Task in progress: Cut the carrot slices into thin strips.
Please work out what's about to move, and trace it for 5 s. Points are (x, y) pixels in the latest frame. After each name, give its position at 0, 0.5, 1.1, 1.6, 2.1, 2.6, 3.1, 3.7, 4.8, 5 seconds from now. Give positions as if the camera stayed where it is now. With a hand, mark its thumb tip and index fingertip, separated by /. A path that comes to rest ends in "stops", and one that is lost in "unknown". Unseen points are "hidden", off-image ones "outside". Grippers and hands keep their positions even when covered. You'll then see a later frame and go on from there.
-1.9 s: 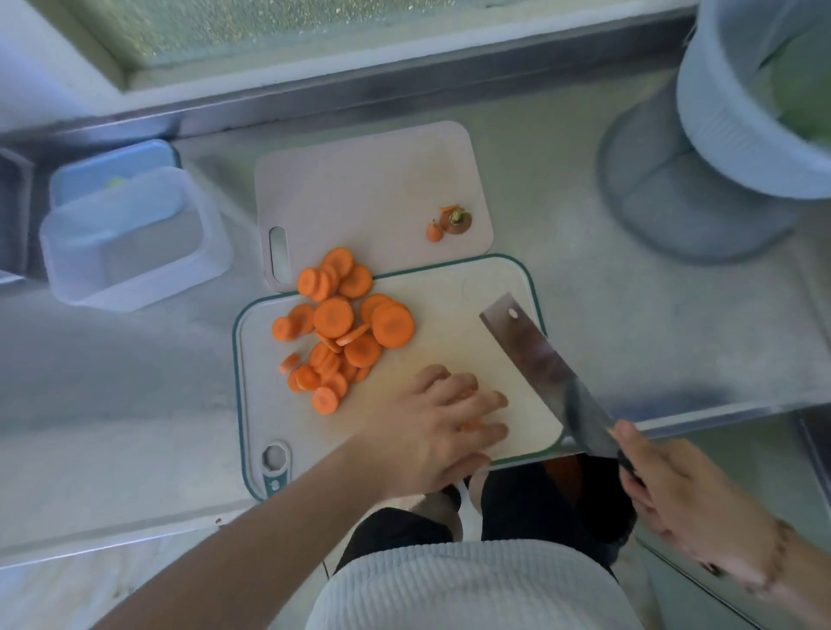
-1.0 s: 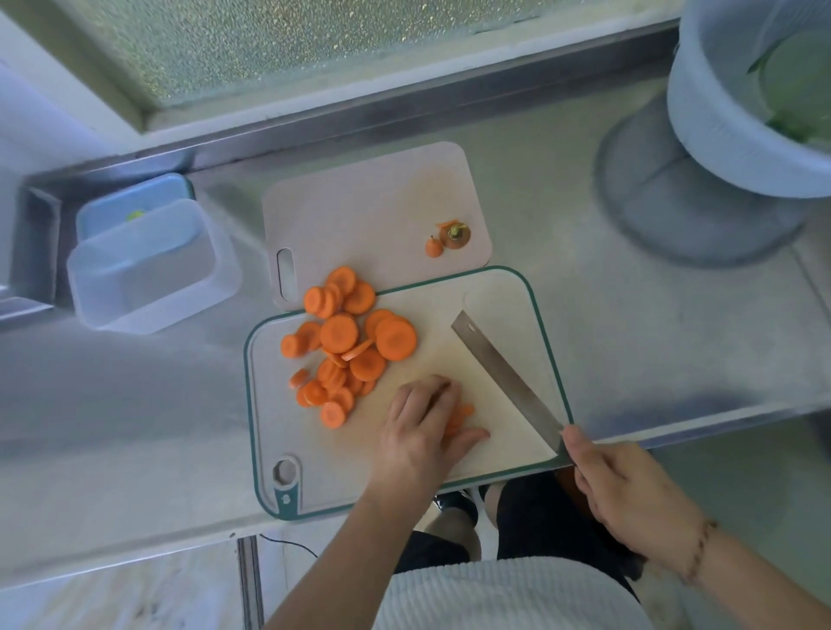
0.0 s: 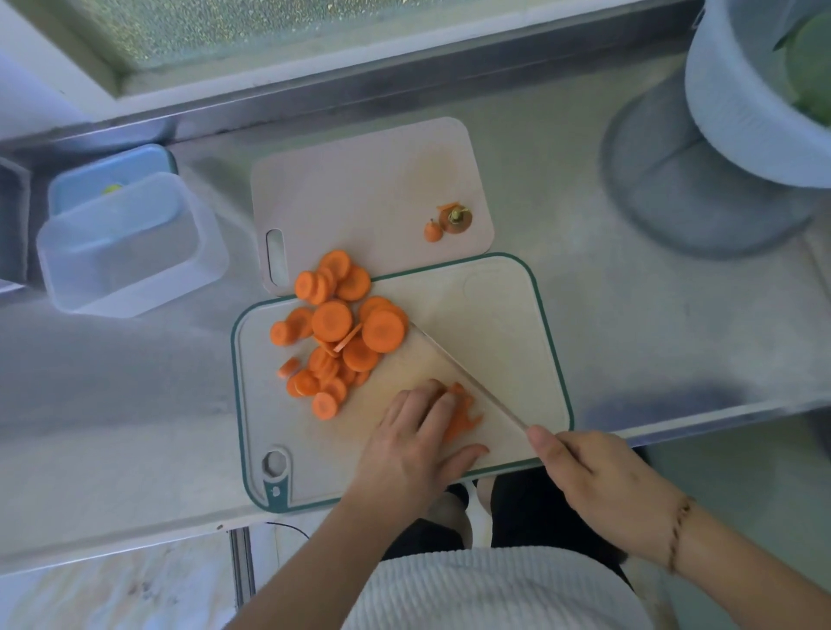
cleaver with black handle: (480, 387) (472, 405) (499, 433) (466, 404) (488, 426) (490, 430) (468, 409) (481, 373) (474, 435) (469, 432)
left hand: (480, 439)/(455, 394) (444, 423)/(446, 407) (463, 426)/(463, 419) (462, 421)/(465, 415) (461, 419)/(461, 416) (461, 421)/(460, 416) (459, 426)/(457, 421) (497, 416)/(486, 423) (445, 432)/(443, 429) (449, 427)/(448, 422)
right hand: (533, 429)/(573, 479) (524, 455)/(566, 507) (546, 465)/(591, 512) (516, 440)/(563, 493) (540, 464)/(602, 515) (552, 474)/(609, 515) (524, 440)/(580, 484) (532, 405)/(582, 467) (531, 477)/(561, 523) (534, 481)/(574, 530)

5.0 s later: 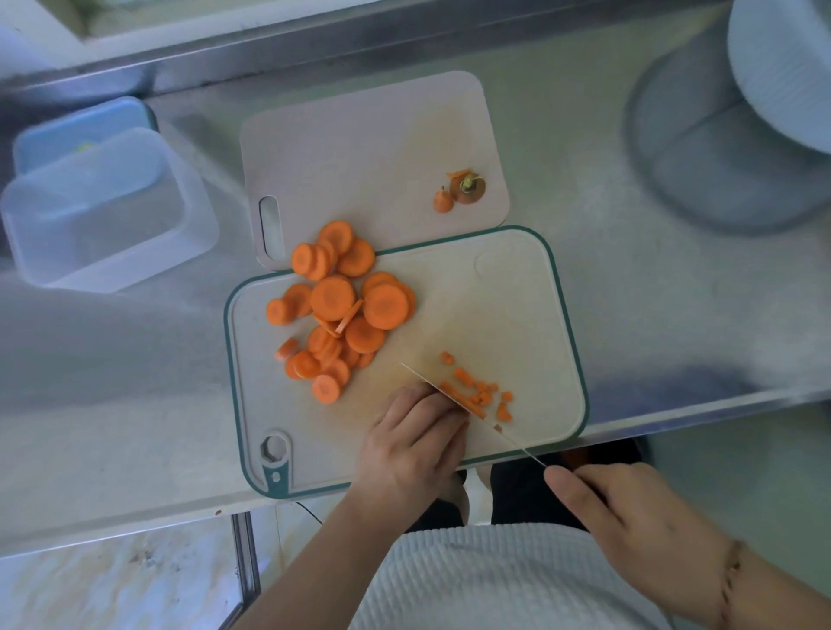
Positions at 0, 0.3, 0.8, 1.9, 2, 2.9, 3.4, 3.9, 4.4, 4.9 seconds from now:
cleaver with black handle: (483, 421) (474, 406) (481, 416) (449, 399) (451, 399) (512, 331) (496, 321) (528, 326) (508, 323) (511, 311)
bunch of cut carrot pieces: (469, 394) (470, 391) (472, 392) (470, 389) (472, 387) (484, 332) (493, 296) (506, 291) (494, 288) (494, 288)
left hand: (458, 413)/(457, 407) (457, 411)/(458, 408) (454, 414)/(452, 412) (445, 408)/(446, 411) (441, 406)/(444, 410) (389, 415)/(390, 433) (387, 386)/(378, 384) (517, 286)/(474, 295) (468, 232)/(449, 244) (355, 258)/(377, 232)
right hand: (556, 477)/(593, 523) (531, 445)/(577, 499) (549, 460)/(603, 498) (503, 437)/(567, 483) (509, 434)/(573, 476) (571, 337)/(631, 385) (569, 348)/(602, 373) (547, 368)/(570, 338) (555, 366)/(579, 346) (586, 373)/(600, 388)

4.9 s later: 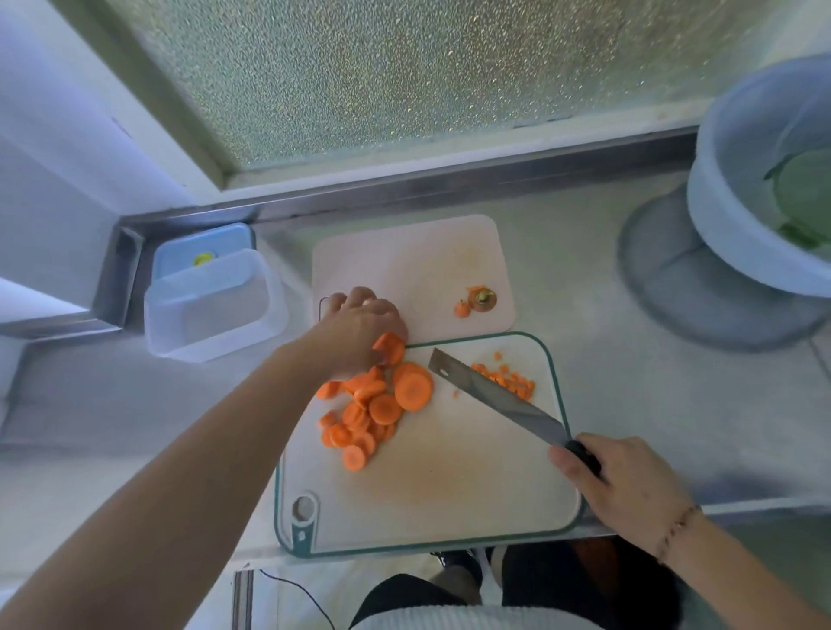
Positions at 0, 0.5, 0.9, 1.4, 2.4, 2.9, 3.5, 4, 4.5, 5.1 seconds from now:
cleaver with black handle: (509, 403) (504, 449) (492, 485) (485, 502) (452, 482) (485, 515) (481, 520) (452, 493) (525, 481) (513, 458)
carrot slice: (388, 348) (431, 438) (462, 483) (459, 481) (452, 476) (452, 479) (455, 480) (453, 474) (445, 481) (454, 473)
left hand: (388, 349)/(407, 329) (420, 434)/(426, 427) (470, 492)/(465, 483) (461, 493)/(463, 485) (452, 497)/(459, 484) (454, 500)/(454, 495) (445, 498)/(446, 498) (446, 502)/(447, 502) (416, 470)/(418, 442) (458, 486)/(452, 456)
right hand: (564, 459)/(588, 478) (551, 503)/(588, 554) (536, 524)/(577, 575) (542, 555)/(599, 599) (501, 523)/(552, 576) (539, 567)/(607, 618) (532, 573)/(604, 624) (498, 536)/(554, 599) (580, 544)/(612, 594) (561, 516)/(604, 574)

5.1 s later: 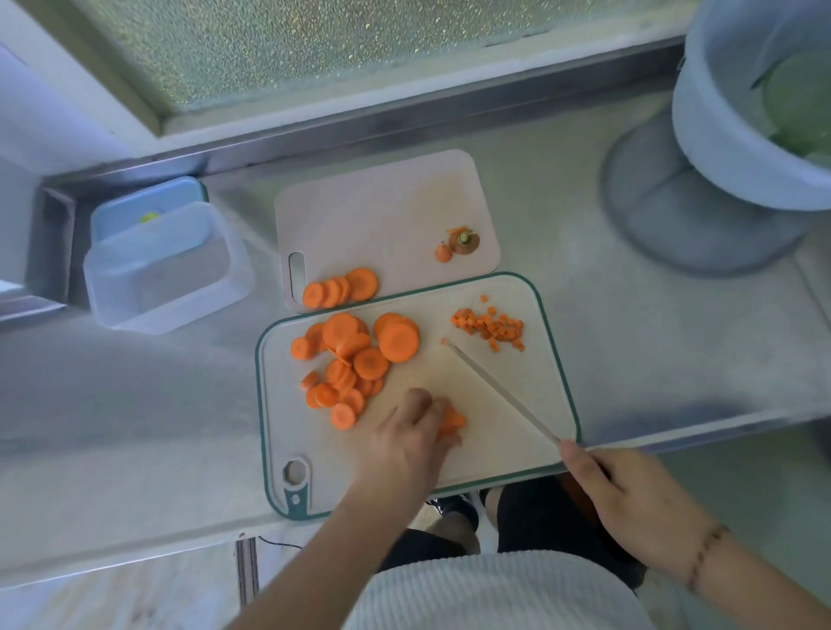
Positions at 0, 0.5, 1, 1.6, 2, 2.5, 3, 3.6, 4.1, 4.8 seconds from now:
cleaver with black handle: (509, 397) (482, 401) (486, 426) (483, 421) (454, 399) (474, 425) (480, 420) (480, 432) (454, 401) (458, 409)
carrot slice: (449, 420) (462, 414) (466, 410) (465, 408) (462, 405) (465, 411) stops
left hand: (453, 432)/(445, 405) (484, 433)/(452, 405) (461, 429)/(466, 415) (461, 424)/(463, 415) (460, 425)/(464, 414) (452, 427)/(457, 422) (454, 424)/(450, 428) (450, 422)/(456, 424) (455, 428)/(457, 424) (449, 427)/(449, 429)
right hand: (562, 448)/(606, 499) (531, 450)/(574, 498) (546, 479)/(590, 528) (542, 466)/(595, 510) (504, 439)/(558, 481) (534, 461)/(591, 511) (541, 461)/(597, 510) (539, 473)/(595, 530) (506, 440)/(560, 482) (513, 446)/(569, 495)

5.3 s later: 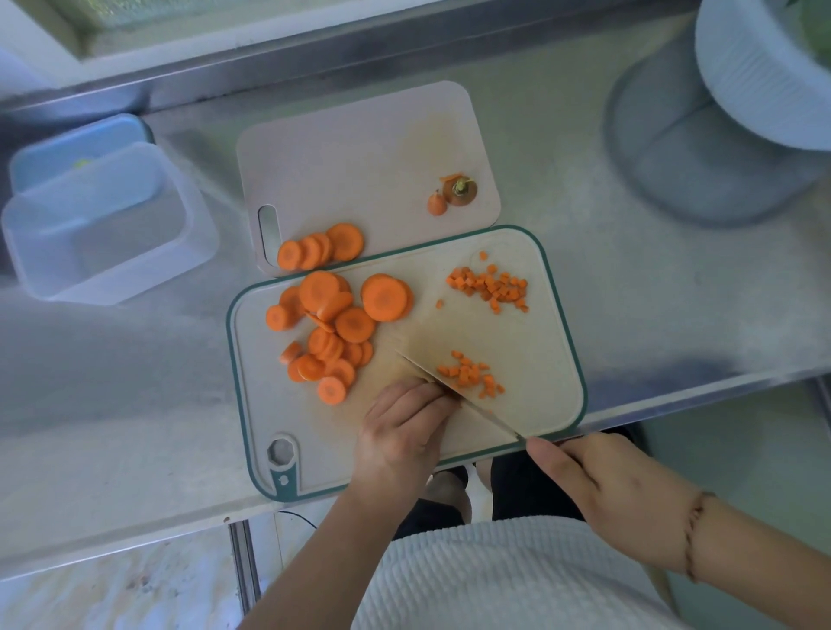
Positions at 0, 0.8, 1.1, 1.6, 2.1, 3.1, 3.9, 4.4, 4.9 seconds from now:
cleaver with black handle: (470, 404) (468, 408) (509, 309) (526, 348) (537, 338) (518, 340) (516, 347) (522, 353) (532, 351)
carrot slice: (469, 375) (470, 375) (479, 347) (494, 300) (517, 298) (495, 295) stops
left hand: (440, 391)/(448, 393) (383, 397)/(390, 405) (393, 396)/(396, 406) (494, 333)/(457, 347) (520, 287)/(491, 296) (497, 308)/(456, 303) (477, 270)/(446, 271) (418, 248)/(428, 250) (401, 320)/(393, 276)
right hand: (530, 442)/(586, 488) (540, 431)/(601, 463) (568, 324)/(624, 368) (582, 390)/(599, 364) (560, 376)/(597, 348) (563, 377)/(589, 344) (589, 382)/(601, 357) (605, 411)/(601, 363) (613, 407)/(623, 419)

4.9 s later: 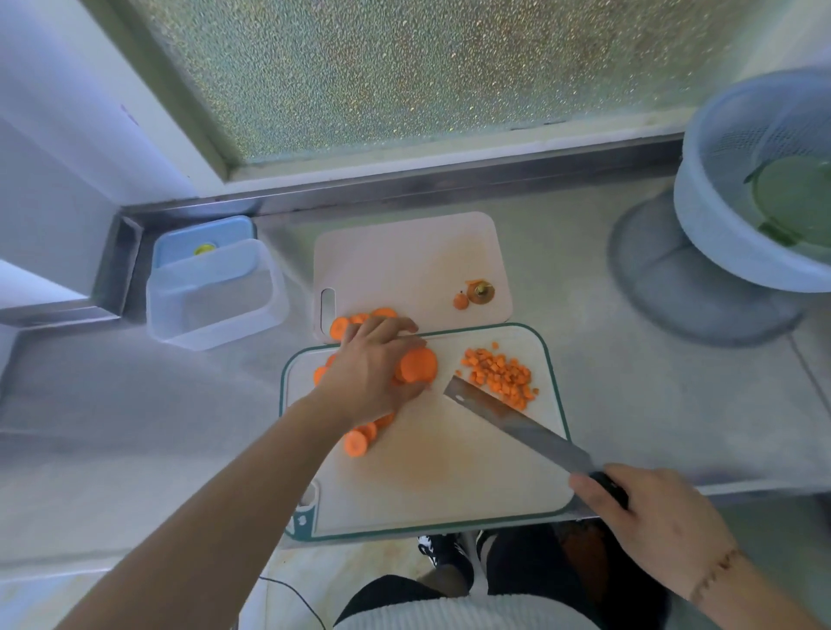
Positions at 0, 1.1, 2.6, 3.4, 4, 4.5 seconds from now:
cleaver with black handle: (526, 429) (482, 467) (483, 483) (451, 465) (445, 458) (524, 456)
large carrot slice: (417, 365) (458, 457) (454, 455) (449, 451) (451, 453) (456, 461)
left hand: (421, 390)/(419, 354) (462, 478)/(465, 462) (456, 476)/(457, 471) (443, 476)/(448, 477) (443, 476)/(447, 476) (452, 468)/(466, 436)
right hand: (586, 483)/(605, 503) (534, 508)/(586, 557) (537, 524)/(591, 587) (497, 503)/(544, 559) (490, 500)/(543, 552) (575, 508)/(632, 561)

